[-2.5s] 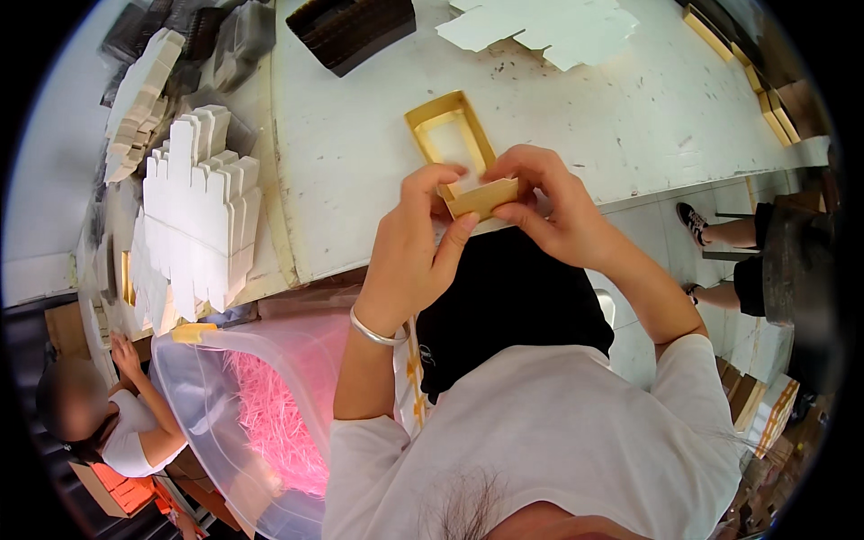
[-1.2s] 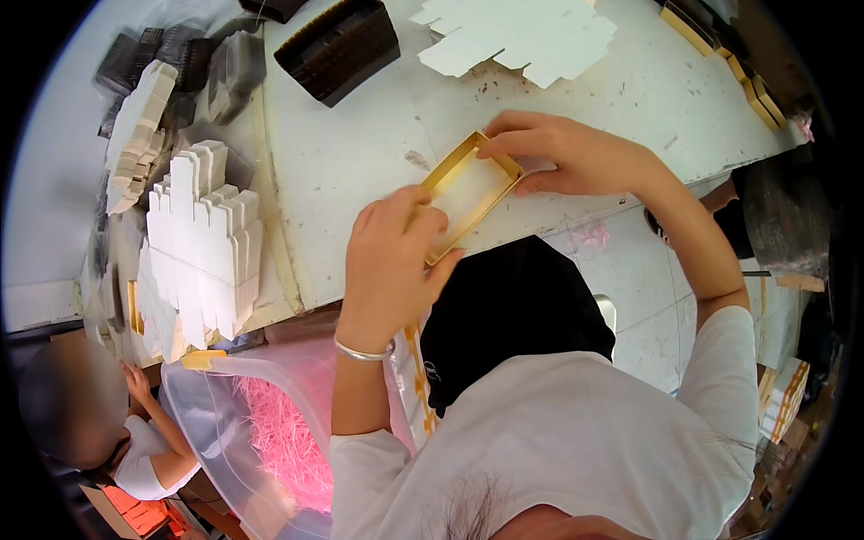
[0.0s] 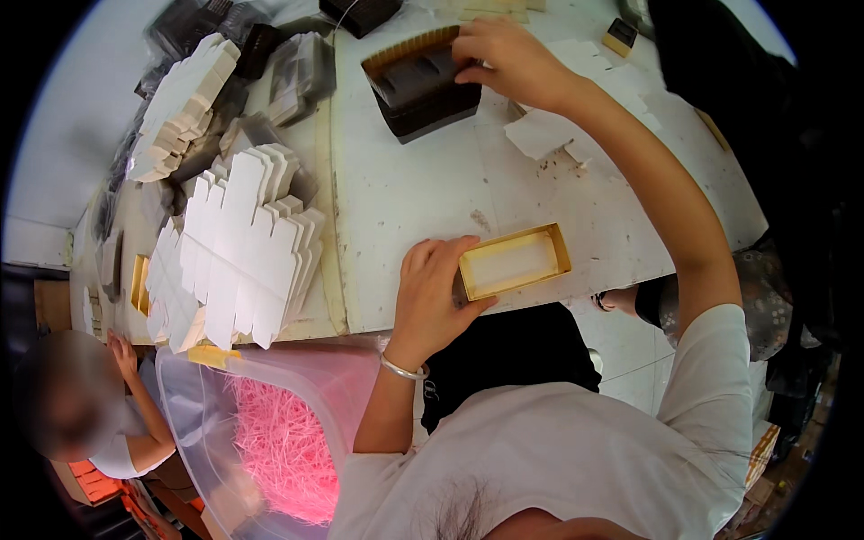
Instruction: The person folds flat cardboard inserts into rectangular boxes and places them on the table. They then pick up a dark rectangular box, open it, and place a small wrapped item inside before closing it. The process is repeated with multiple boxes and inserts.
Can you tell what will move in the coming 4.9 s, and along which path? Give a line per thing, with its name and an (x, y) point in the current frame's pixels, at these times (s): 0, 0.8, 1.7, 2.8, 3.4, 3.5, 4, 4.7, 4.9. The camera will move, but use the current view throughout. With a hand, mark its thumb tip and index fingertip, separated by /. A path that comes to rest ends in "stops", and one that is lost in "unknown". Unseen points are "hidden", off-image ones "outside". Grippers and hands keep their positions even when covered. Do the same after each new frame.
gold and white cardboard box: (513, 262) (522, 270) (501, 283) (573, 223) outside outside hidden hidden hidden
dark brown plastic tray insert: (416, 67) (522, 265) (502, 279) (577, 211) outside outside hidden hidden hidden
gold and white cardboard box: (581, 101) (581, 101) (581, 101) (581, 101) (581, 101) (581, 101) (571, 99) (525, 239) (504, 241)
dark brown plastic tray insert: hidden (423, 84) (423, 84) (423, 84) (429, 75) (420, 82) (406, 47) (388, 162) (388, 162)
left hand: (485, 299)/(474, 243) (486, 298)/(489, 235) (502, 316)/(484, 223) (447, 222)/(428, 176) (431, 104)/(425, 92) (423, 97)/(418, 94) (406, 76)/(399, 76) (475, 271)/(450, 218) (512, 345)/(502, 299)
right hand: (460, 67)/(458, 60) (560, 247)/(549, 215) (556, 302)/(536, 283) (606, 261)/(597, 223) (584, 55)/(575, 7) (552, 69)/(537, 18) (594, 166)/(578, 134) (533, 327)/(527, 308) (537, 337)/(526, 308)

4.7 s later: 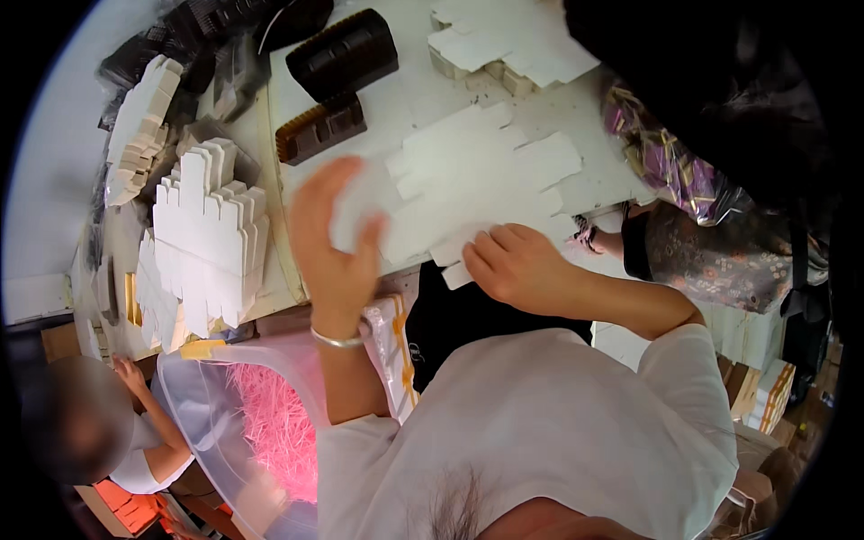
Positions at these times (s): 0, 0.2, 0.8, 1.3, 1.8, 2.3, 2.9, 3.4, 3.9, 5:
gold and white cardboard box: (473, 182) (450, 188) (450, 205) (445, 195) (462, 210) (459, 204) (457, 196) (463, 203) (466, 204) (444, 187)
left hand: (400, 216)/(367, 168) (474, 294)/(453, 246) (456, 256)/(445, 244) (452, 226)/(420, 207) (410, 200)/(417, 160) (424, 187)/(438, 167) (447, 231)/(438, 203) (463, 286)/(459, 222) (471, 259)/(455, 250) (472, 244)/(454, 209)
right hand: (494, 273)/(481, 252) (502, 283)/(480, 251) (492, 260)/(485, 237) (476, 217)/(468, 197) (526, 255)/(502, 231) (487, 258)/(480, 242) (468, 217)/(459, 206) (516, 254)/(495, 220) (512, 258)/(500, 237) (482, 239)/(479, 211)

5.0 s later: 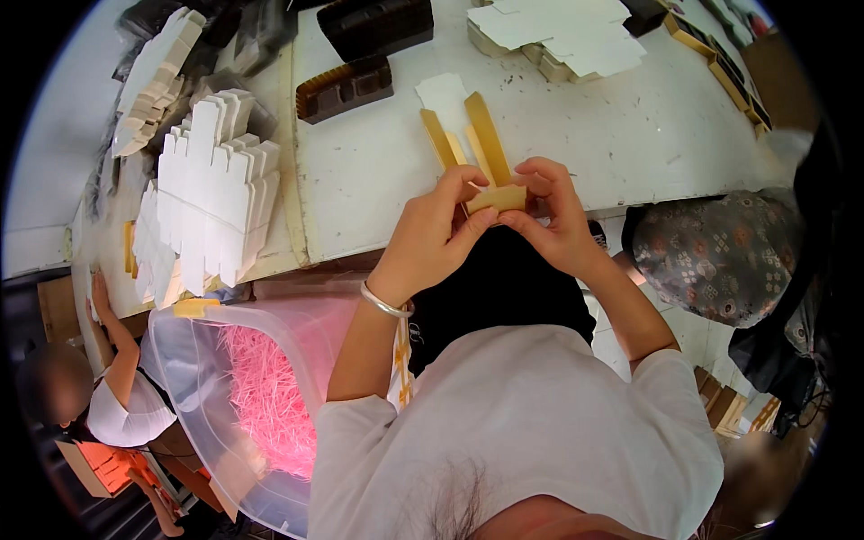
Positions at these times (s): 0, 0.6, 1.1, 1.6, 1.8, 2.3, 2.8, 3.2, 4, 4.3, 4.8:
gold and white cardboard box: (470, 159) (470, 161) (482, 186) (485, 192) (475, 184) (474, 168) (471, 166) (469, 163) (471, 160) (461, 165) (479, 179)
left hand: (492, 220)/(477, 182) (489, 231)/(482, 217) (451, 226)/(446, 215) (479, 258)/(476, 209) (473, 250)/(473, 211) (482, 229)/(477, 216) (487, 228)/(487, 219) (472, 195)/(467, 175) (482, 225)/(481, 215) (494, 247)/(504, 181) (462, 220)/(443, 148)
right hand: (502, 217)/(503, 188) (503, 235)/(498, 219) (528, 202)/(496, 163) (543, 218)/(514, 205) (540, 227)/(521, 214) (511, 227)/(520, 207) (528, 233)/(504, 218) (499, 221)/(499, 192) (495, 226)/(506, 217) (530, 202)/(509, 200) (383, 96)/(375, 82)

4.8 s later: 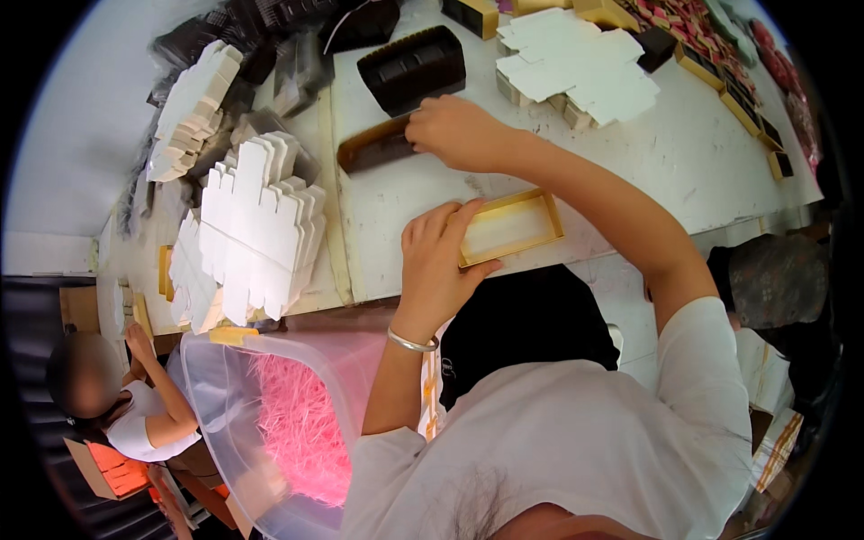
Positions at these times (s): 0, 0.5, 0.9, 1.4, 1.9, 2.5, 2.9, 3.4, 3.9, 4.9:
gold and white cardboard box: (509, 227) (515, 234) (531, 234) (498, 232) (494, 235) (485, 239) (595, 145) hidden hidden hidden
dark brown plastic tray insert: (382, 142) (542, 229) (533, 227) (499, 227) (496, 230) (489, 234) (605, 136) hidden hidden hidden
gold and white cardboard box: (575, 62) (575, 62) (575, 62) (575, 62) (575, 62) (575, 62) (575, 62) (568, 62) (578, 58) (521, 197)
left hand: (493, 265)/(476, 200) (502, 267)/(482, 193) (522, 267)/(505, 203) (501, 268)/(485, 188) (517, 277)/(496, 197) (496, 269)/(479, 213) (444, 254)/(440, 236) (470, 244)/(465, 227) (493, 232)/(486, 220) (524, 269)/(511, 242)
right hand: (418, 147)/(410, 134) (552, 168)/(561, 177) (540, 168)/(555, 181) (555, 255)/(531, 236) (541, 266)/(519, 242) (514, 293)/(505, 254) (636, 191)/(626, 150) (615, 123)/(606, 96) (632, 103)/(624, 91) (539, 280)/(534, 265)

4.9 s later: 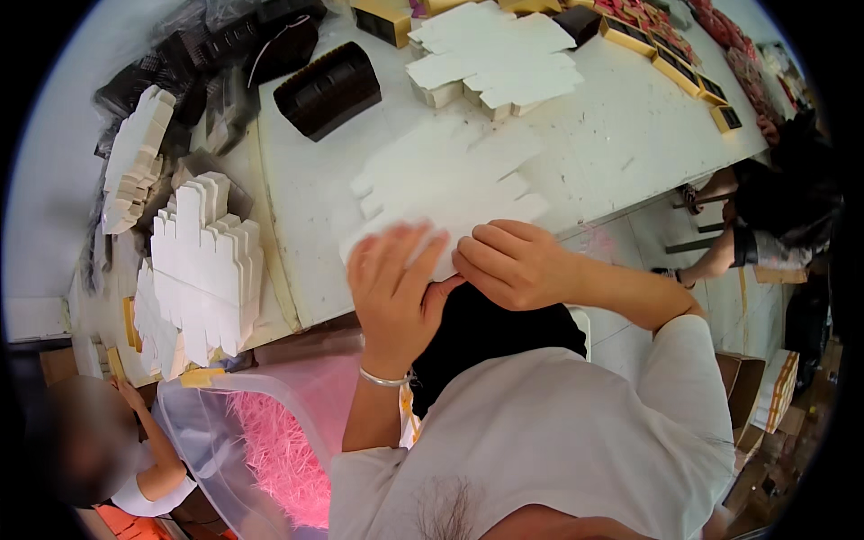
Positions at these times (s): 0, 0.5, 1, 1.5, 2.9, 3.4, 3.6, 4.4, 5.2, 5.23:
gold and white cardboard box: (445, 196) (421, 215) (436, 213) (453, 270) (434, 239) (439, 229) (431, 221) (425, 212) (423, 200) (423, 200)
left hand: (459, 268)/(438, 243) (437, 265)/(431, 246) (428, 243)/(427, 231) (400, 278)/(411, 269) (431, 280)/(424, 269) (403, 246)/(407, 200) (407, 247)/(418, 208) (454, 264)/(454, 240) (436, 249)/(427, 222) (436, 247)/(425, 221)
right hand: (478, 276)/(467, 261) (480, 244)/(467, 215) (471, 231)/(456, 223) (527, 247)/(490, 216) (471, 275)/(464, 265) (475, 228)/(470, 227) (469, 279)/(465, 274) (458, 254)/(428, 229) (460, 249)/(456, 218) (461, 248)/(456, 219)

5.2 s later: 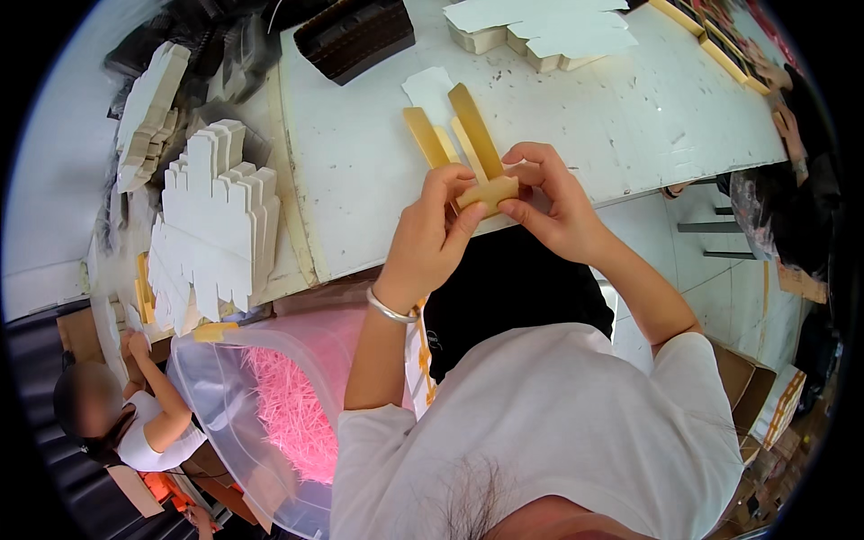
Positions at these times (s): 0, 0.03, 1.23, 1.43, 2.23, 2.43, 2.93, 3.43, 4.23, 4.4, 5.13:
gold and white cardboard box: (462, 151) (462, 151) (483, 167) (474, 160) (460, 154) (463, 160) (462, 157) (462, 158) (485, 182) (482, 182) (445, 158)
left hand: (474, 205)/(466, 175) (474, 203)/(464, 174) (437, 236)/(451, 214) (477, 228)/(489, 199) (483, 211)/(486, 198) (484, 217)/(482, 213) (488, 203)/(475, 182) (493, 222)/(481, 215) (465, 216)/(443, 193) (471, 210)/(448, 192) (444, 207)/(398, 161)
right hand: (500, 208)/(498, 174) (501, 207)/(499, 175) (534, 175)/(524, 150) (519, 216)/(520, 202) (494, 206)/(499, 186) (520, 225)/(490, 187) (505, 214)/(503, 182) (510, 215)/(506, 209) (459, 163)/(437, 146) (453, 170)/(443, 159) (388, 9)/outside

